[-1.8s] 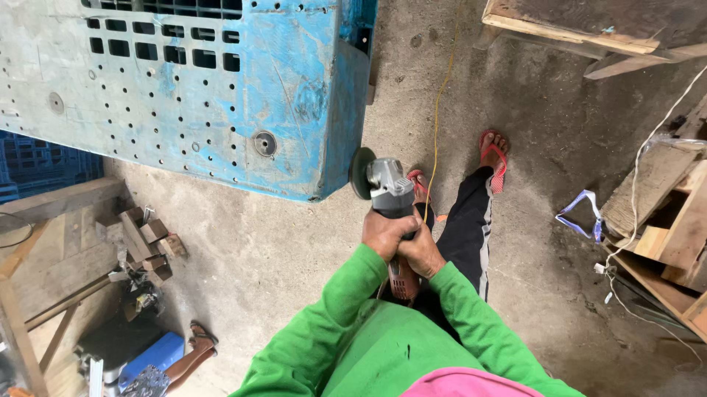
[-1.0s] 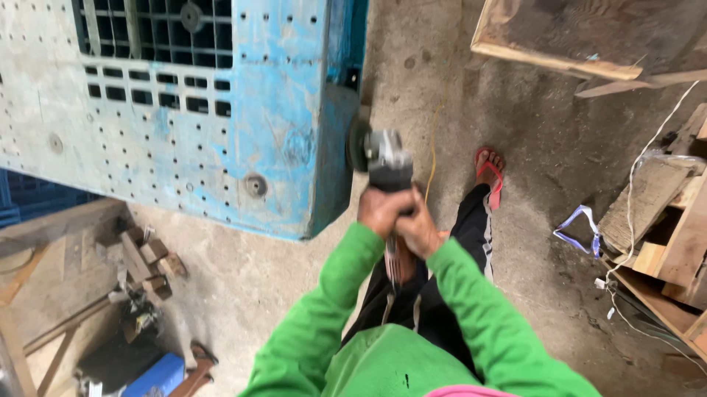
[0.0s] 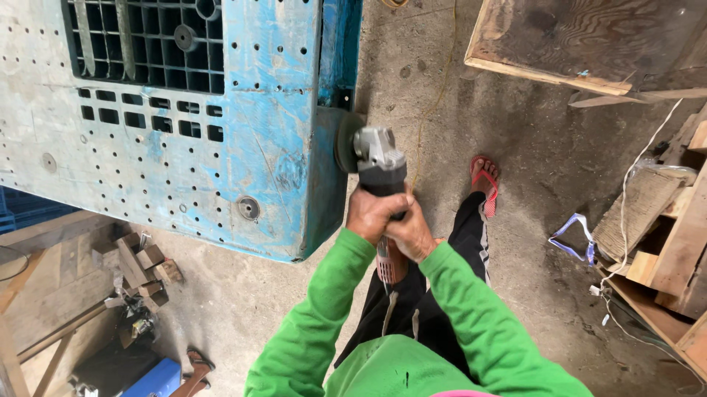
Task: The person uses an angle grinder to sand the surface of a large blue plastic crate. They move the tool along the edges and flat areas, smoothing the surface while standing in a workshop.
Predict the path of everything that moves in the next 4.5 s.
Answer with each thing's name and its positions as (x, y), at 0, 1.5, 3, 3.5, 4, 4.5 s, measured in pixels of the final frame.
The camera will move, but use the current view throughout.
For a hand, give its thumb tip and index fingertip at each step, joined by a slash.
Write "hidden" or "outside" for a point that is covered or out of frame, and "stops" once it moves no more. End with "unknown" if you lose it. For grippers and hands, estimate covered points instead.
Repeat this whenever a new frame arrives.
angle grinder: (383, 187) (376, 240) (386, 36) outside outside outside
left hand: (404, 201)/(402, 192) (402, 251)/(389, 229) (398, 17)/(401, 13) outside outside outside
right hand: (376, 225)/(379, 199) (375, 282)/(376, 225) (395, 66)/outside outside outside outside

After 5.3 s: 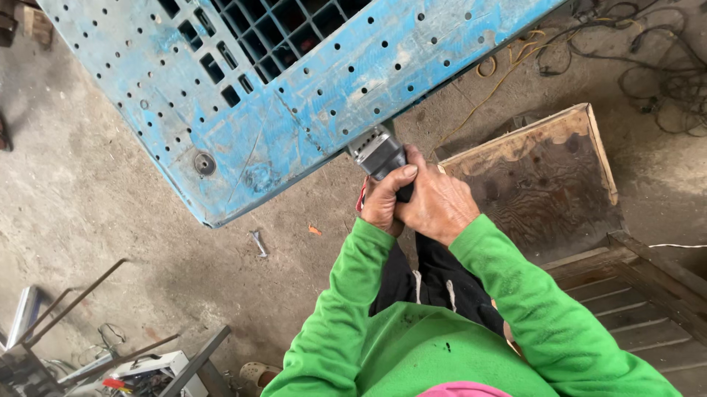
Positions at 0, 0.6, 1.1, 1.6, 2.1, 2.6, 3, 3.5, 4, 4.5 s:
angle grinder: (395, 174) (435, 148) (398, 166) (403, 158) (441, 150) (369, 189) (388, 168) (380, 166) (404, 176) (432, 154)
left hand: (412, 171)/(409, 159) (450, 145)/(452, 131) (413, 166)/(418, 157) (419, 155)/(422, 146) (460, 156)/(456, 141) (394, 202)/(381, 182) (407, 187)/(377, 151) (395, 185)/(369, 150) (420, 194)/(409, 167) (448, 169)/(451, 158)
right hand: (395, 200)/(413, 145) (430, 173)/(454, 115) (403, 197)/(422, 140) (408, 188)/(432, 132) (429, 177)/(467, 129) (349, 211)/(376, 175) (367, 188)/(387, 163) (348, 190)/(347, 178) (377, 196)/(403, 167) (419, 181)/(459, 142)

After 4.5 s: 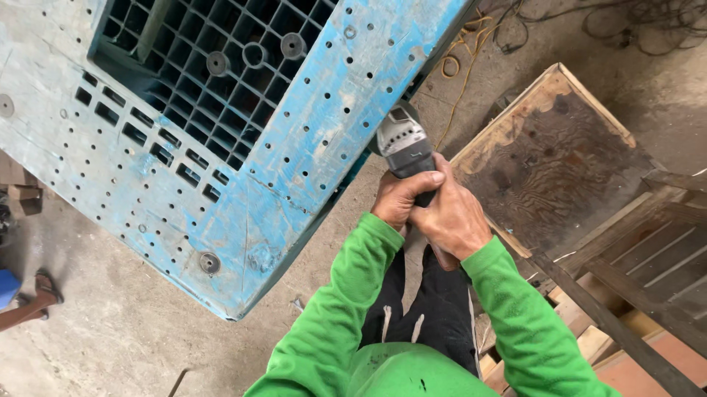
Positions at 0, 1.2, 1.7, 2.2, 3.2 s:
angle grinder: (416, 174) (475, 187) (542, 76) (458, 125) (516, 49)
left hand: (436, 183)/(436, 171) (518, 203)/(502, 170) (591, 87)/(560, 74) (483, 141)/(464, 129) (539, 65)/(529, 64)
right hand: (413, 205)/(438, 152) (487, 223)/(505, 149) (524, 115)/(540, 63) (442, 153)/(442, 135) (491, 72)/(507, 49)

